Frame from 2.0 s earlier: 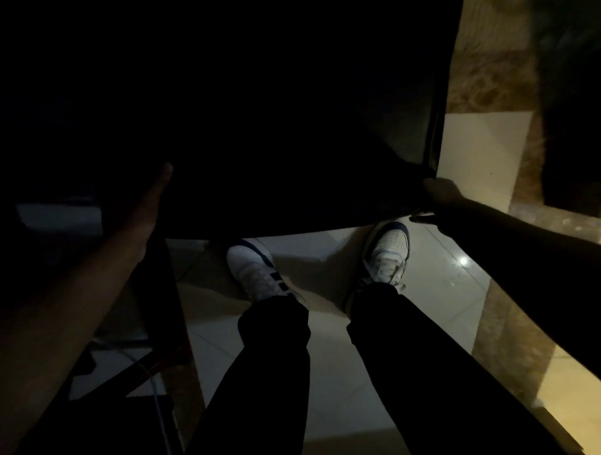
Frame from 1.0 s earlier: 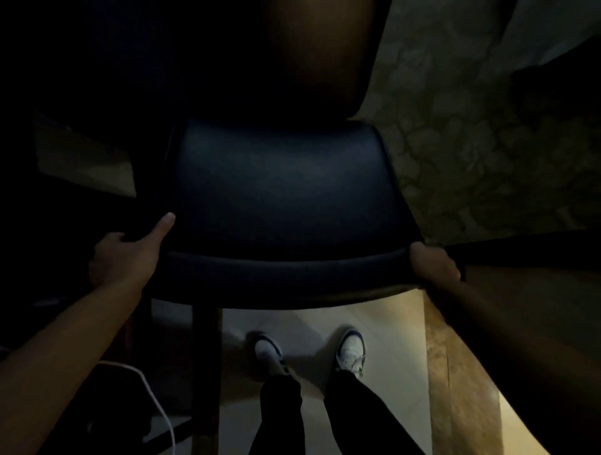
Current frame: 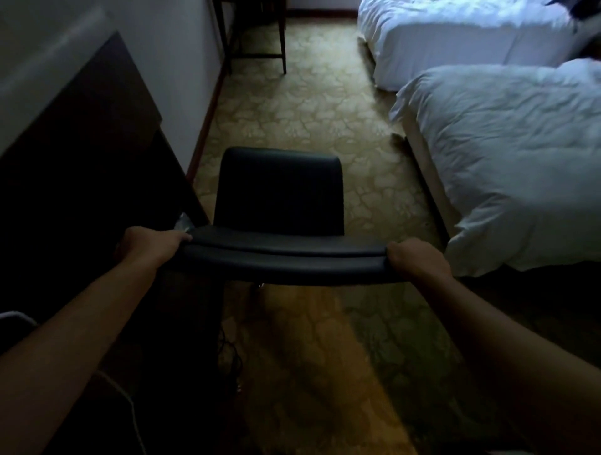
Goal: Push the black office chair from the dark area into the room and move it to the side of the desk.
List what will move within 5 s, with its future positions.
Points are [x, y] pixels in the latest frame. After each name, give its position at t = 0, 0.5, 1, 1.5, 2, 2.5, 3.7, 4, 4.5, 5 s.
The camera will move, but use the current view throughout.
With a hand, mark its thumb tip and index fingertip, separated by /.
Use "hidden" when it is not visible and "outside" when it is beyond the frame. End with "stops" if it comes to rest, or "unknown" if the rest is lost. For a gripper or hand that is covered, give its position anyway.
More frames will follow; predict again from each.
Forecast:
black office chair: [282, 235] [275, 172] [283, 123] [278, 114] [269, 134] [263, 114] [371, 61] [384, 44] [375, 17] outside
left hand: [193, 234]/[153, 243] [197, 135]/[199, 155] [219, 91]/[217, 110] [220, 86]/[217, 103] [208, 101]/[203, 120] [224, 79]/[216, 97] [342, 36]/[334, 51] [352, 23]/[349, 32] outside/[350, 9] outside
right hand: [389, 244]/[399, 256] [354, 148]/[362, 160] [329, 102]/[331, 118] [329, 91]/[332, 104] [315, 128]/[325, 145] [297, 97]/[310, 123] [410, 44]/[415, 55] [417, 24]/[424, 34] [410, 0]/[413, 10] outside

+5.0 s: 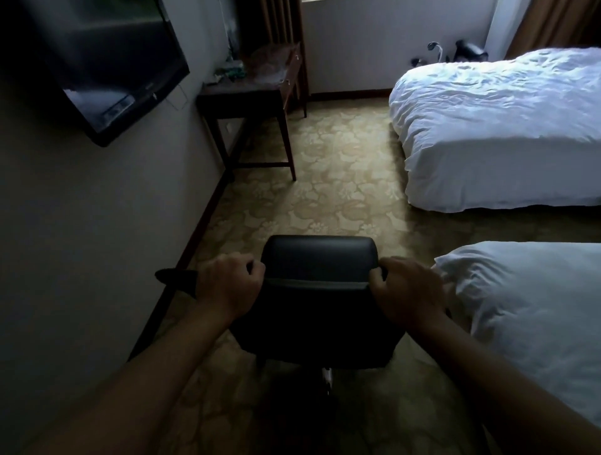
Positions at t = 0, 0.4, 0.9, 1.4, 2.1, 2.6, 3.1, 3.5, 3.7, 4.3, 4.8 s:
black office chair: [317, 300] [311, 231] [248, 186] [232, 153] [236, 125] [211, 142] [209, 132] [246, 117] [278, 110] [339, 80] [375, 61]
left hand: [257, 258]/[251, 275] [257, 205]/[250, 221] [217, 159]/[211, 170] [208, 131]/[203, 141] [209, 111]/[206, 123] [196, 125]/[193, 136] [202, 109]/[199, 118] [237, 94]/[233, 103] [265, 89]/[262, 97] [332, 65]/[329, 72] [370, 47]/[366, 57]
right hand: [377, 269]/[385, 288] [355, 208]/[363, 224] [294, 170]/[297, 184] [269, 140]/[271, 154] [265, 119]/[266, 127] [248, 142]/[242, 146] [242, 124]/[240, 136] [279, 110]/[277, 121] [314, 97]/[314, 108] [385, 63]/[385, 70] [410, 42]/[411, 47]

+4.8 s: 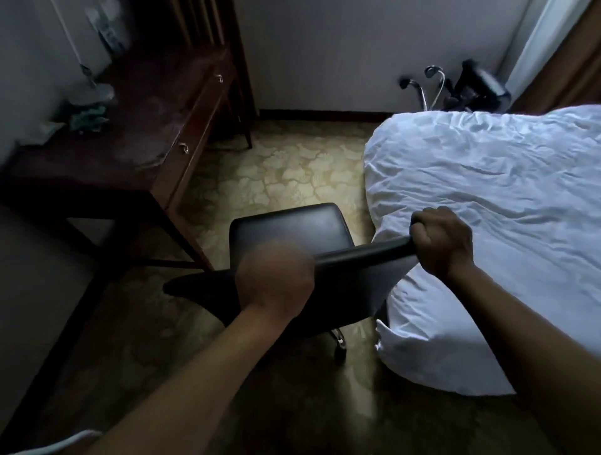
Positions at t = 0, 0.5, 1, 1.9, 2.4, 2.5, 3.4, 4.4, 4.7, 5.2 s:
black office chair: [315, 281] [335, 212] [350, 164] [366, 169] [351, 170] [345, 167] [302, 145] [311, 94] [308, 89] [288, 90]
left hand: [298, 248]/[288, 266] [418, 158]/[390, 162] [410, 95]/[394, 117] [366, 128]/[356, 141] [328, 136]/[316, 145] [322, 136]/[311, 144] [276, 103]/[274, 109] [324, 45]/[335, 54] [324, 35]/[330, 45] [293, 40]/[298, 49]
right hand: [416, 223]/[417, 237] [441, 126]/[435, 127] [412, 88]/[407, 100] [371, 106]/[366, 112] [338, 116]/[333, 125] [332, 115]/[328, 123] [284, 91]/[281, 99] [328, 28]/[323, 46] [320, 25]/[321, 29] [293, 21]/[298, 23]

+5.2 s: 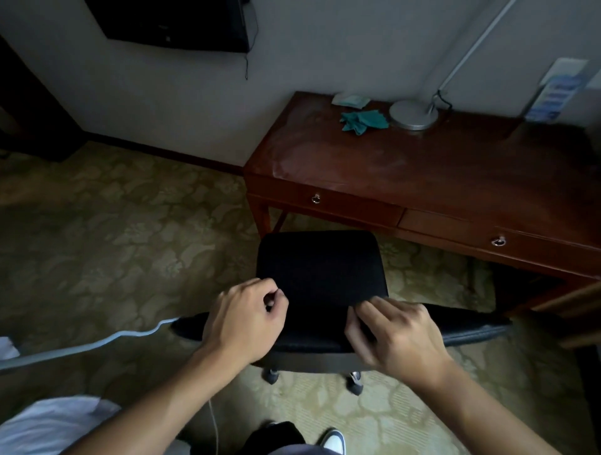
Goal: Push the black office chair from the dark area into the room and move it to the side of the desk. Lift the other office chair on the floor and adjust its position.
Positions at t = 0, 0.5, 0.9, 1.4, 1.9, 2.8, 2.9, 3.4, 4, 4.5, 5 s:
black office chair: [319, 314] [326, 283] [317, 266] [315, 226] [308, 198] [325, 205] [350, 204] [350, 204] hidden hidden hidden
left hand: [280, 289]/[274, 302] [287, 242]/[277, 262] [283, 204]/[271, 227] [282, 155]/[274, 173] [276, 120]/[266, 136] [323, 134]/[314, 145] [357, 142]/[344, 152] outside unknown
right hand: [354, 303]/[369, 324] [359, 249]/[373, 263] [348, 215]/[358, 229] [337, 163]/[342, 176] [322, 129]/[325, 142] [362, 160]/[362, 162] [388, 172]/[387, 177] outside unknown

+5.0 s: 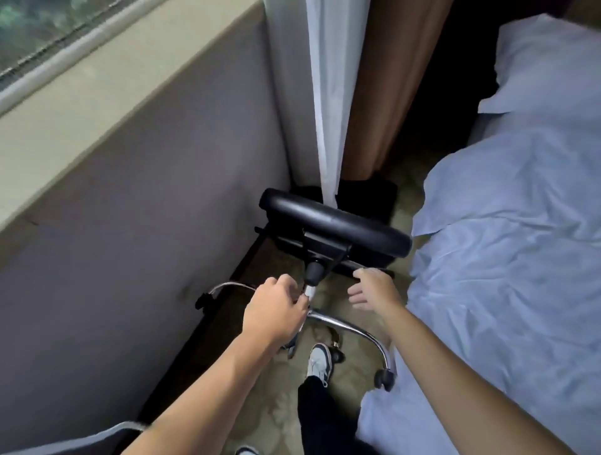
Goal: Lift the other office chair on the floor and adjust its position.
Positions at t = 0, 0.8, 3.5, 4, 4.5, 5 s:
black office chair with worn seat: [329, 239] [325, 246] hidden [254, 399] [231, 437] [226, 454]
left hand: [305, 290]/[298, 285] [306, 317]/[296, 310] unknown
right hand: [354, 275]/[351, 280] [352, 218]/[341, 234] unknown

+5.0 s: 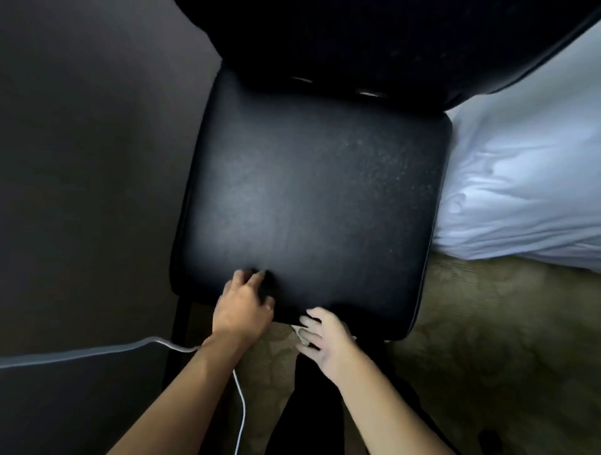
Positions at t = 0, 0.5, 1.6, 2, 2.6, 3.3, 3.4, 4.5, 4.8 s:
black office chair with worn seat: [315, 169] [352, 63] outside outside outside outside outside hidden hidden
left hand: [270, 297]/[263, 270] [279, 228]/[283, 210] unknown
right hand: [306, 313]/[301, 313] [357, 233]/[339, 235] unknown

